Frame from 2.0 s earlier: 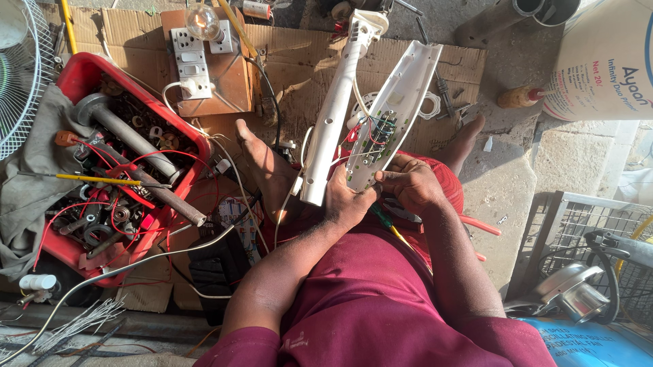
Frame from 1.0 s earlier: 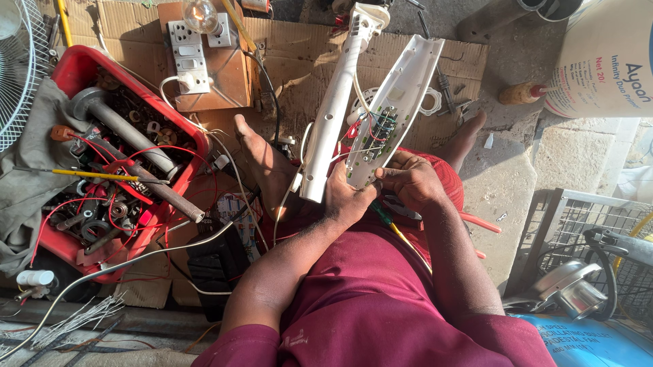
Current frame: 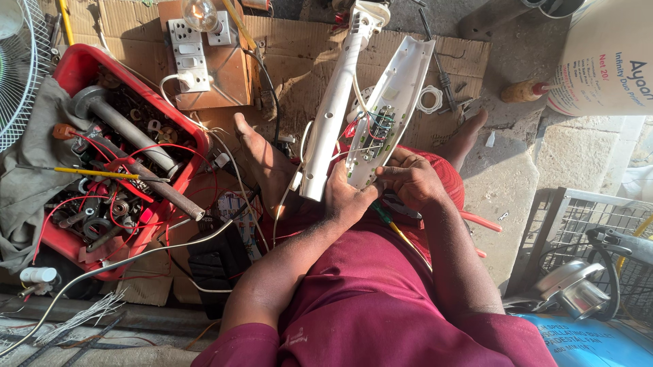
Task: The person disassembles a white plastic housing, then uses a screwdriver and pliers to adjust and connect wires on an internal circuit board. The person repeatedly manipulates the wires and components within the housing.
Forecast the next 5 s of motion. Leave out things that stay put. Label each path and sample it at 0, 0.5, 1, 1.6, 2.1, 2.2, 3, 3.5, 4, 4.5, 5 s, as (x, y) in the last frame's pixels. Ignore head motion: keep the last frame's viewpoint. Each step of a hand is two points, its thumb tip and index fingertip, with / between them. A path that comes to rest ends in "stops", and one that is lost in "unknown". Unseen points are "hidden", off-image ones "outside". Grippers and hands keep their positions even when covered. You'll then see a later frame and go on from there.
white plastic housing cover with switch board: (388, 113) (390, 110) (391, 108) (386, 112) (387, 109) (386, 110) (386, 111) (384, 103) (376, 102) (377, 101) (371, 102)
white power plug with cord: (188, 81) (188, 81) (188, 81) (188, 81) (188, 81) (183, 79) (204, 126) (217, 116) (234, 63) stops
left hand: (376, 186)/(359, 165) (375, 187)/(360, 168) (376, 188)/(360, 167) (379, 191)/(373, 176) (188, 104)/(192, 108) (189, 82)/(190, 84) (213, 118)/(206, 125) (369, 143)/(367, 129) (370, 130)/(368, 131) (370, 136)/(372, 136) (365, 140)/(367, 137)
right hand: (381, 170)/(374, 153) (380, 169)/(381, 147) (380, 168)/(376, 150) (380, 167)/(364, 150) (374, 165)/(364, 141) (374, 166)/(365, 141) (375, 166)/(364, 140) (379, 169)/(367, 136) (383, 173)/(369, 134) (381, 173)/(372, 127) (377, 168)/(366, 130)

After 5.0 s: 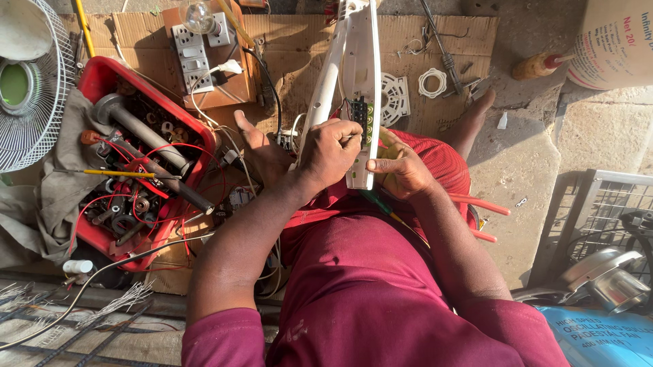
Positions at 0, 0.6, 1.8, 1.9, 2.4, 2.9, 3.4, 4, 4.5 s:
white plastic housing cover with switch board: (361, 97) (366, 100) (374, 102) (370, 103) (367, 119) stops
white fan stand column with motor: (326, 80) (326, 80) (322, 81) (322, 82) (322, 95) stops
pliers with faded orange-red handles: (458, 208) (458, 208) (458, 208) (458, 208) (458, 208) (458, 208) (458, 208) (458, 208) (433, 211)
left hand: (356, 136)/(359, 132) (359, 149)/(369, 149) (325, 103)/(324, 107) (335, 114)/(335, 116) (344, 135)/(348, 129) (344, 140)/(350, 132) (338, 132)/(342, 124) (338, 126)/(341, 118) (343, 130)/(345, 124)
right hand: (368, 164)/(360, 125) (368, 166)/(363, 128) (383, 167)/(367, 137) (383, 165)/(366, 138) (379, 156)/(391, 133) (361, 140)/(361, 133) (436, 111)/(422, 121) (434, 159)/(444, 149) (444, 237)/(469, 235)

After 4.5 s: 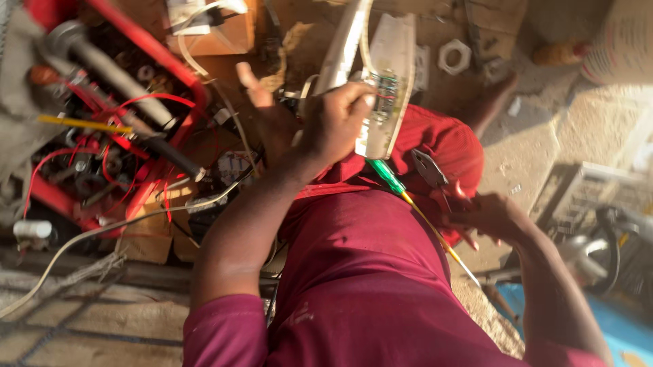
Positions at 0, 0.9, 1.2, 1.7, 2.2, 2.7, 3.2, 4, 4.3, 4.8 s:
white plastic housing cover with switch board: (386, 87) (399, 93) stops
pliers with faded orange-red handles: (446, 194) (235, 149) (145, 107) (158, 74) stops
red-handled cutting pliers: hidden hidden hidden (132, 135) (105, 140) (492, 172) (496, 158) (436, 136) (420, 132) (408, 132)
left hand: (374, 96)/(376, 90) (245, 117)/(243, 115) (159, 93)/(150, 87) (118, 118)/(114, 119) (140, 157)/(133, 151) (357, 110)/(364, 106) (381, 99)/(379, 93) (377, 99)/(380, 90) (381, 108)/(381, 100) (383, 113)/(384, 111)
right hand: (451, 220)/(474, 220) (435, 208)/(406, 174) (446, 177)/(435, 155) (450, 171)/(438, 157) (447, 175)/(440, 144) (469, 181)/(467, 148) (486, 187)/(484, 168) (422, 162)/(424, 141) (408, 158)/(415, 158) (401, 160)/(409, 157)

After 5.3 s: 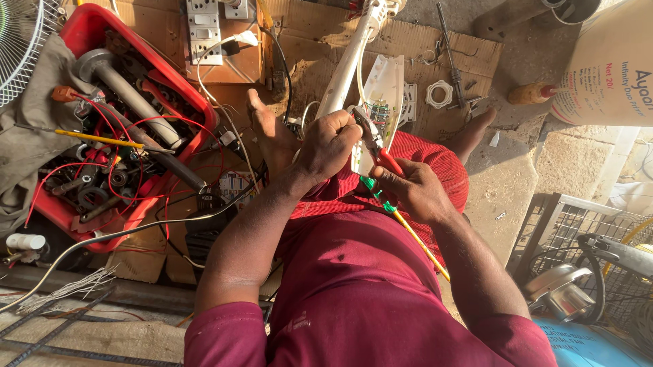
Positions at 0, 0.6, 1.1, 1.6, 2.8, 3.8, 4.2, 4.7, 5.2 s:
red-handled cutting pliers: (377, 148) (375, 155) (375, 157) (388, 144) (473, 163) (460, 194) stops
left hand: (356, 129)/(348, 141) (352, 129)/(353, 141) (357, 134)/(357, 138) (377, 149)/(358, 139) (358, 123)/(364, 121) (369, 130)/(377, 130) (362, 125)/(373, 116) (354, 130)/(362, 122) (365, 137)/(374, 131)
right hand: (376, 172)/(375, 178) (388, 172)/(371, 174) (389, 171)/(378, 180) (386, 172)/(379, 162) (467, 212)/(462, 193) (400, 127)/(390, 121) (390, 128)/(404, 135) (390, 122)/(401, 142) (389, 128)/(402, 132)

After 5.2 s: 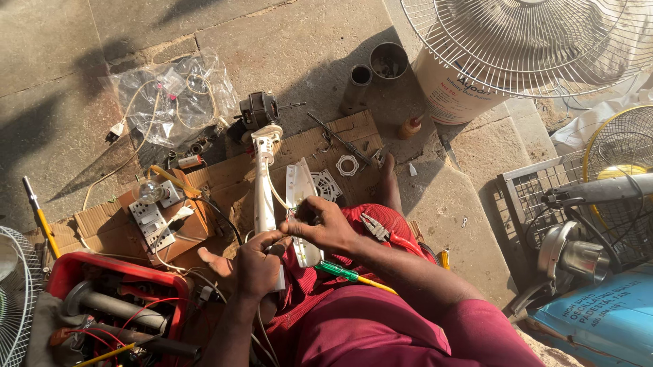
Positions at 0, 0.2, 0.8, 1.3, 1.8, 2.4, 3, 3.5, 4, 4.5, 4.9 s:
left hand: (282, 243)/(286, 235) (284, 245)/(285, 241) (282, 246)/(283, 247) (291, 239)/(292, 231) (286, 244)/(294, 240) (294, 240)/(293, 234) (287, 243)/(293, 241) (286, 243)/(291, 236) (294, 239)/(295, 237) (290, 246)/(296, 238) (295, 240)/(293, 235)
right hand: (287, 229)/(302, 225) (286, 240)/(285, 228) (289, 226)/(310, 228) (296, 231)/(302, 219) (297, 229)/(319, 232) (303, 215)/(321, 220) (296, 230)/(318, 232) (300, 220)/(323, 230) (296, 232)/(303, 230) (300, 220)/(324, 228) (303, 216)/(309, 215)

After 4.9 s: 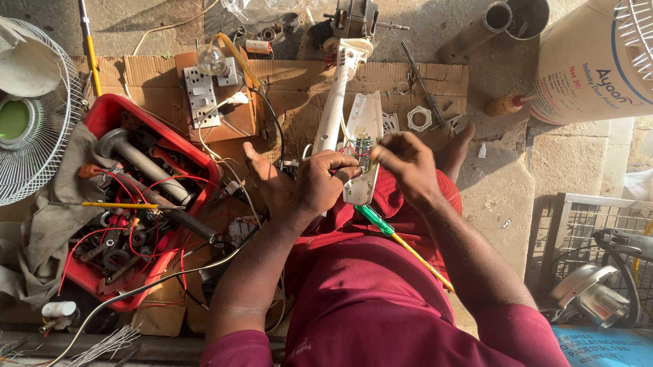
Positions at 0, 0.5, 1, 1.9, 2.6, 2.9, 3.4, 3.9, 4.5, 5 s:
white plastic housing cover with switch board: (363, 147) (363, 147) (363, 147) (363, 147) (363, 147) (363, 147) (357, 150) (372, 139) stops
left hand: (353, 172)/(354, 165) (356, 170)/(351, 177) (347, 172)/(355, 172) (345, 170)/(346, 175) (345, 168)/(353, 160) (346, 159)/(346, 153) (347, 158)/(344, 148) (348, 162)/(347, 154) (358, 161)/(357, 154) (360, 159)/(361, 155)
right hand: (376, 151)/(381, 152) (360, 160)/(366, 159) (361, 160)/(384, 168) (359, 162)/(370, 165) (377, 146)/(388, 164) (389, 148)/(390, 148) (370, 127)/(356, 139) (382, 120)/(368, 131) (402, 119)/(368, 123) (400, 121)/(365, 122)

